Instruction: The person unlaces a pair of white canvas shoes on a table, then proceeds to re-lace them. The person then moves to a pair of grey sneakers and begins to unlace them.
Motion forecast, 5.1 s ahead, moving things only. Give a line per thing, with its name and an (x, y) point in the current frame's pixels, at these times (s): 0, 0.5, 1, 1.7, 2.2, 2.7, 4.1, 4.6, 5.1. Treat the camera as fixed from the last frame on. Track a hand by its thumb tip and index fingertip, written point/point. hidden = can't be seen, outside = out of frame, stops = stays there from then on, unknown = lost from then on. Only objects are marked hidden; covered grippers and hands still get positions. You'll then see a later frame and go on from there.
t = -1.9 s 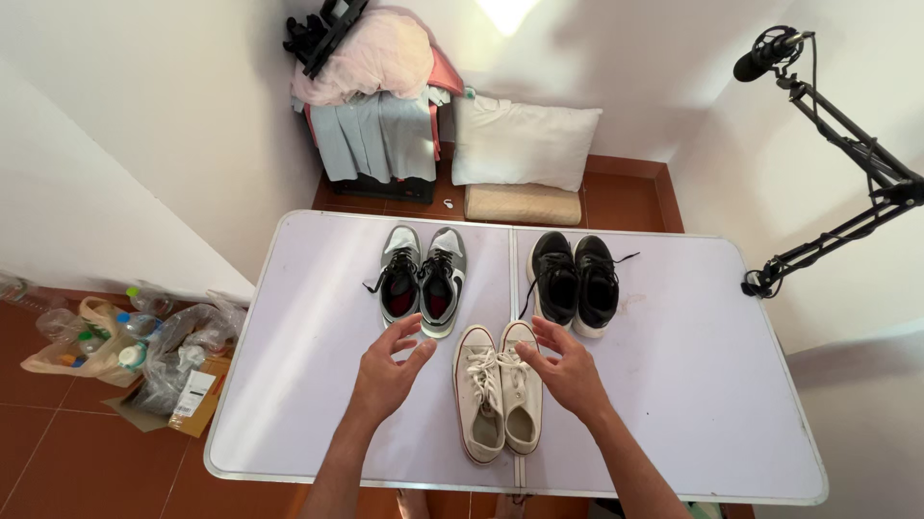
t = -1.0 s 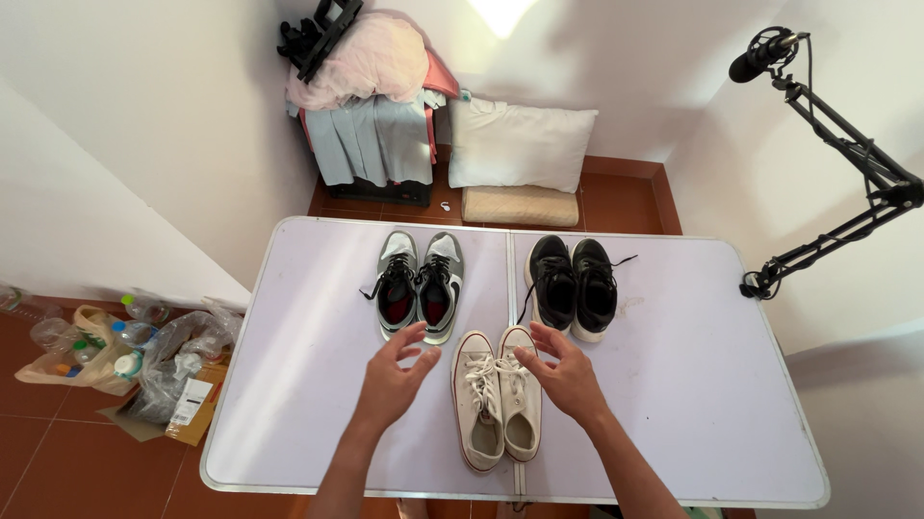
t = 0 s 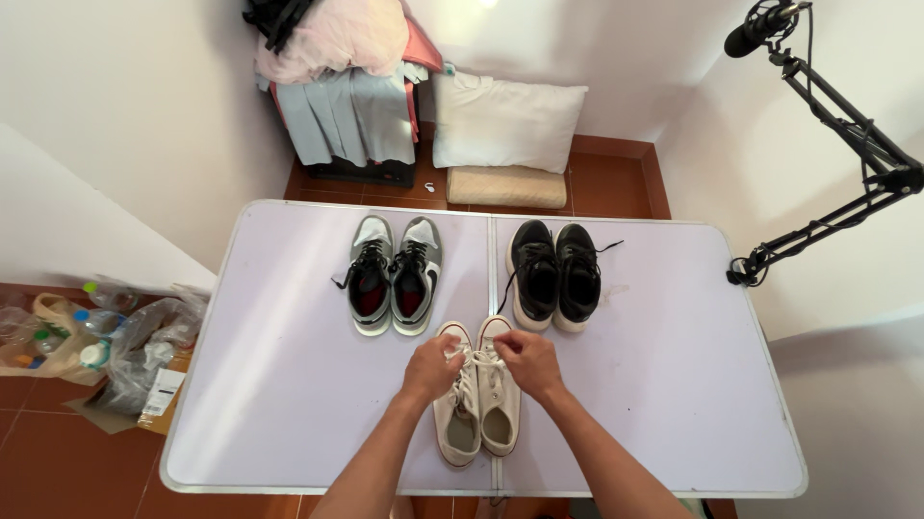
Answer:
white canvas shoe: (458, 395) (458, 395) (458, 395) (458, 395) (458, 395) (458, 395) (452, 372) (453, 374) (452, 381)
left hand: (461, 356)/(456, 340) (461, 364)/(456, 358) (458, 360)/(458, 355) (438, 366)/(438, 366) (420, 330)/(421, 333) (457, 361)/(439, 324) (461, 381)/(459, 376) (462, 387)/(459, 387) (455, 394)/(452, 395)
right hand: (496, 343)/(496, 339) (494, 358)/(492, 353) (471, 351)/(471, 356) (486, 349)/(484, 360) (493, 347)/(487, 355) (464, 376)/(464, 380) (470, 404)/(473, 383) (476, 382)/(477, 379) (466, 388)/(470, 392)

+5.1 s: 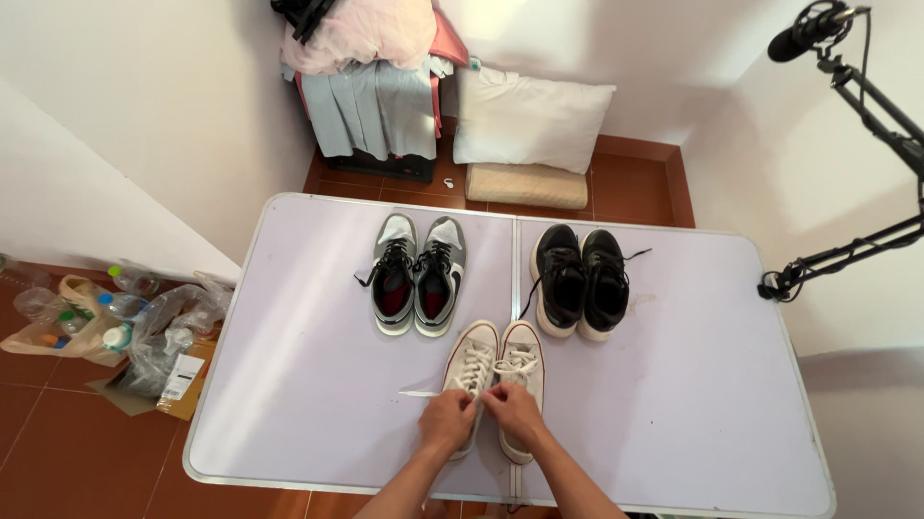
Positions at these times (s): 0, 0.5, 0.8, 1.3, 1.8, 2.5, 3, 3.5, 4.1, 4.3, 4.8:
white canvas shoe: (468, 386) (463, 386) (463, 375) (464, 377) (461, 405) (462, 384) (461, 381) (462, 386) (467, 390) (462, 395) (459, 398)
white shoelace: (472, 376) (467, 376) (470, 366) (473, 370) (470, 395) (470, 370) (472, 367) (476, 367) (476, 370) (467, 373) (463, 376)
left hand: (474, 402)/(470, 403) (473, 403)/(470, 402) (475, 393)/(471, 392) (472, 398)/(466, 394) (468, 429)/(462, 430) (473, 401)/(467, 398) (473, 397)/(470, 394) (471, 408)/(469, 405) (463, 398)/(458, 394) (456, 394)/(452, 384) (451, 381)/(451, 390)
right hand: (485, 395)/(488, 399) (476, 398)/(481, 402) (482, 381)/(482, 388) (490, 371)/(490, 359) (476, 418)/(484, 395) (488, 381)/(494, 359) (480, 395)/(491, 373) (513, 385)/(515, 371) (468, 422)/(487, 396) (482, 416)/(486, 407) (475, 415)/(483, 396)

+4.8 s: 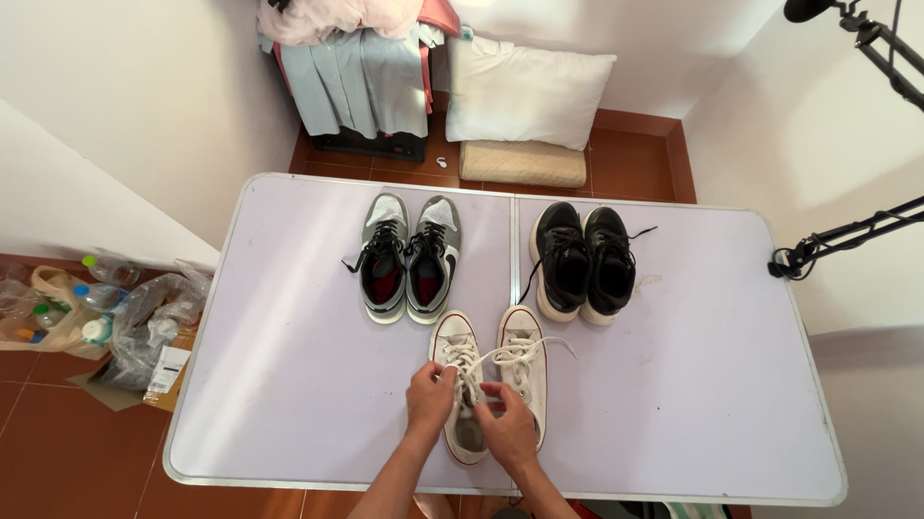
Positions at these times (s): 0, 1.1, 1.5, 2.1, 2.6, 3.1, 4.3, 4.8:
left hand: (452, 368)/(451, 378) (461, 343)/(456, 350) (462, 381)/(458, 375) (443, 390)/(442, 380) (438, 391)/(436, 383) (435, 393)/(434, 384) (449, 371)/(443, 363) (419, 351)/(428, 358)
right hand: (476, 404)/(485, 385) (515, 373)/(509, 377) (495, 400)/(493, 382) (484, 373)/(482, 374) (516, 364)/(528, 352) (539, 344)/(545, 336) (487, 397)/(483, 384) (486, 394)/(482, 383)

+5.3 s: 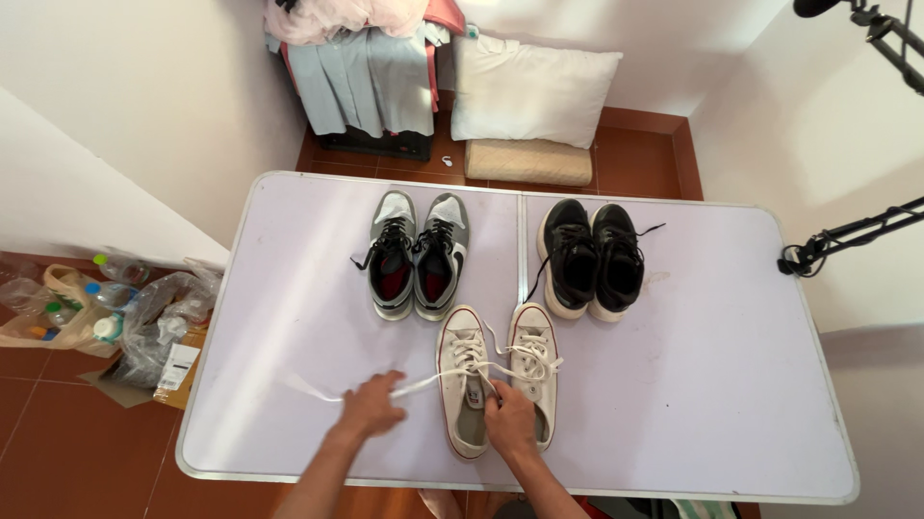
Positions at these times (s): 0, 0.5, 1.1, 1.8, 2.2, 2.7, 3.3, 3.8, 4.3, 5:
white shoelace: (459, 366) (462, 365) (468, 365) (488, 363) (491, 361) (489, 357) (480, 362) (466, 360) (462, 364) (449, 365)
left hand: (400, 414)/(402, 376) (476, 390)/(466, 392) (471, 391)/(469, 388) (471, 389)/(472, 386) (472, 388)/(472, 385) (471, 376)/(460, 361) (461, 374)/(457, 369) (454, 378)/(445, 366) (449, 371)/(443, 354) (404, 368)/(397, 364)
right hand: (492, 392)/(489, 381) (483, 393)/(479, 390) (482, 363)/(484, 361) (539, 323)/(529, 310) (536, 324)/(518, 318) (543, 354)/(544, 347) (459, 412)/(481, 384) (493, 400)/(489, 389) (495, 397)/(490, 388) (501, 393)/(496, 383)

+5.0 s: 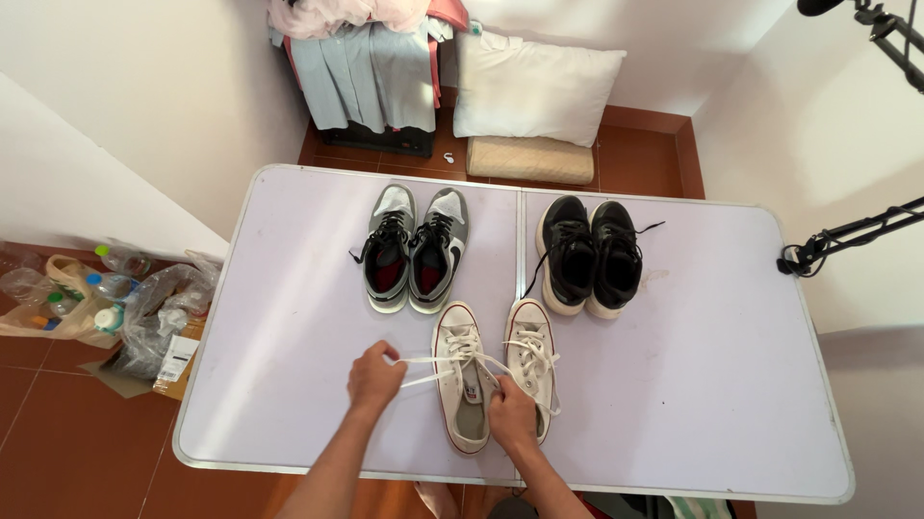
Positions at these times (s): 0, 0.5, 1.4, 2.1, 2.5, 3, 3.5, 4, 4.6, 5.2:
white shoelace: (446, 360) (440, 359) (463, 360) (470, 360) (482, 352) (490, 345) (503, 341) (482, 346) (467, 349) (469, 353)
left hand: (400, 363)/(394, 359) (366, 382)/(361, 363) (464, 378)/(452, 372) (465, 387)/(454, 386) (480, 380)/(473, 361) (504, 336)/(498, 327) (510, 319)/(512, 318) (462, 365)/(459, 361) (454, 365)/(454, 338) (458, 354)/(452, 355)
right hand: (498, 388)/(493, 378) (496, 389)/(490, 378) (473, 372)/(477, 365) (478, 345)/(485, 333) (502, 331)/(501, 318) (507, 338)/(499, 344) (505, 364)/(497, 335) (459, 388)/(481, 373) (483, 386)/(484, 372) (483, 394)/(488, 378)

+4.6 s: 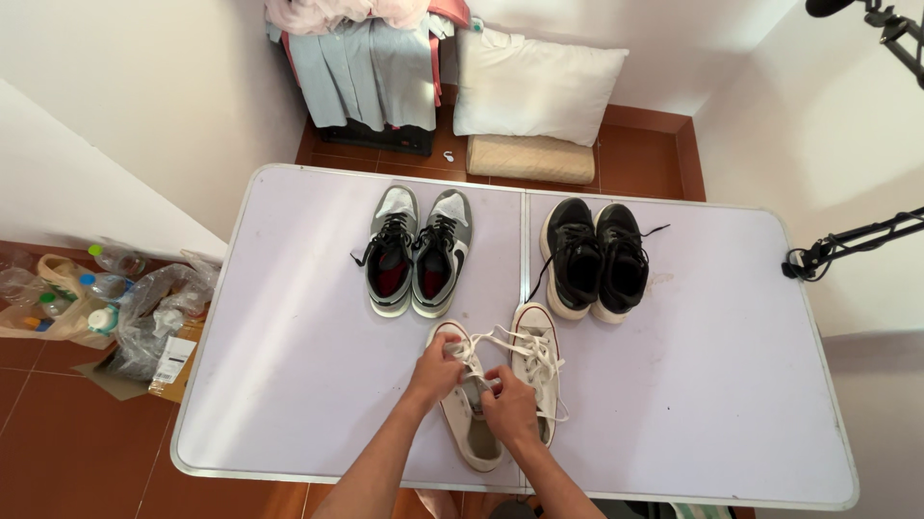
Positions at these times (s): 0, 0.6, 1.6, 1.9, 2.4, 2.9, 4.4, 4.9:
white shoelace: (471, 353) (474, 357) (456, 357) (448, 357) (449, 359) (457, 372) (484, 359) (502, 334)
left hand: (458, 369)/(457, 341) (462, 358)/(456, 359) (415, 319)/(424, 330) (395, 335)/(386, 332) (433, 364)/(428, 345) (474, 409)/(469, 387) (484, 388)/(478, 370) (506, 312)/(511, 326)
right hand: (488, 390)/(489, 376) (488, 399)/(492, 383) (500, 395)/(505, 386) (500, 392)/(505, 385) (482, 387)/(486, 379) (476, 378)/(483, 372) (500, 344)/(503, 335) (492, 367)/(489, 354)

